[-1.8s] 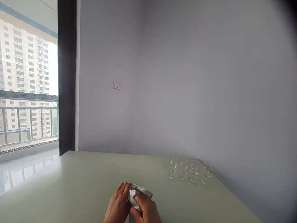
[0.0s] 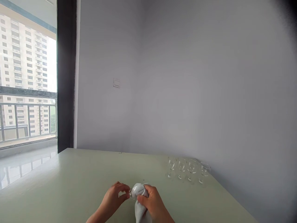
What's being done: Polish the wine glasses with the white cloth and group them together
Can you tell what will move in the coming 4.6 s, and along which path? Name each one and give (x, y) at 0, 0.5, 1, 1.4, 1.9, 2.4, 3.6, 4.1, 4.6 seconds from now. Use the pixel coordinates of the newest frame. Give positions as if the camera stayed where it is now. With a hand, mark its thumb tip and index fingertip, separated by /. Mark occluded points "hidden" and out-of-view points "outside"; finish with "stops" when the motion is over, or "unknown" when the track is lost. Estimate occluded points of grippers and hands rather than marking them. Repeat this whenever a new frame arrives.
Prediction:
white cloth: (140, 199) (141, 198) (143, 198) (142, 198) (141, 198) (141, 198) (143, 177) (141, 172) hidden
clear wine glass: (134, 192) (134, 191) (135, 190) (134, 190) (134, 191) (132, 198) (135, 180) (135, 184) (133, 183)
left hand: (128, 196)/(130, 193) (132, 193)/(132, 192) (132, 194)/(133, 190) (131, 193)/(132, 190) (132, 196)/(132, 191) (131, 203)/(130, 203) (132, 188)/(136, 191) (134, 191)/(141, 196) (130, 186)/(135, 192)
right hand: (138, 194)/(139, 195) (138, 193)/(138, 193) (140, 196)/(142, 194) (138, 195)/(139, 194) (139, 197)/(140, 194) (144, 214)/(138, 205) (130, 187)/(126, 175) (146, 167)/(141, 171) unknown

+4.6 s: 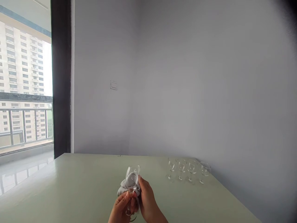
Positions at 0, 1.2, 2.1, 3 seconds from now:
white cloth: hidden (123, 191) (123, 186) (129, 189)
clear wine glass: (133, 187) (126, 181) (126, 181) (119, 183)
left hand: (130, 191)/(135, 196) (116, 185)/(128, 184) (124, 183)/(123, 178) (123, 183)/(121, 177)

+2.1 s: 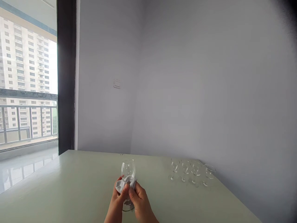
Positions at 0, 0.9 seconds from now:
white cloth: (125, 185) (132, 188)
clear wine glass: (128, 181) (122, 182)
right hand: (129, 186)/(124, 182) (130, 194)/(128, 196)

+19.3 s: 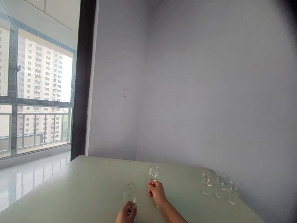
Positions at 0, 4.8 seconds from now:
clear wine glass: (130, 200) (60, 208)
clear wine glass: (152, 180) (76, 193)
right hand: (148, 185)/(148, 185) (120, 170)/(121, 168)

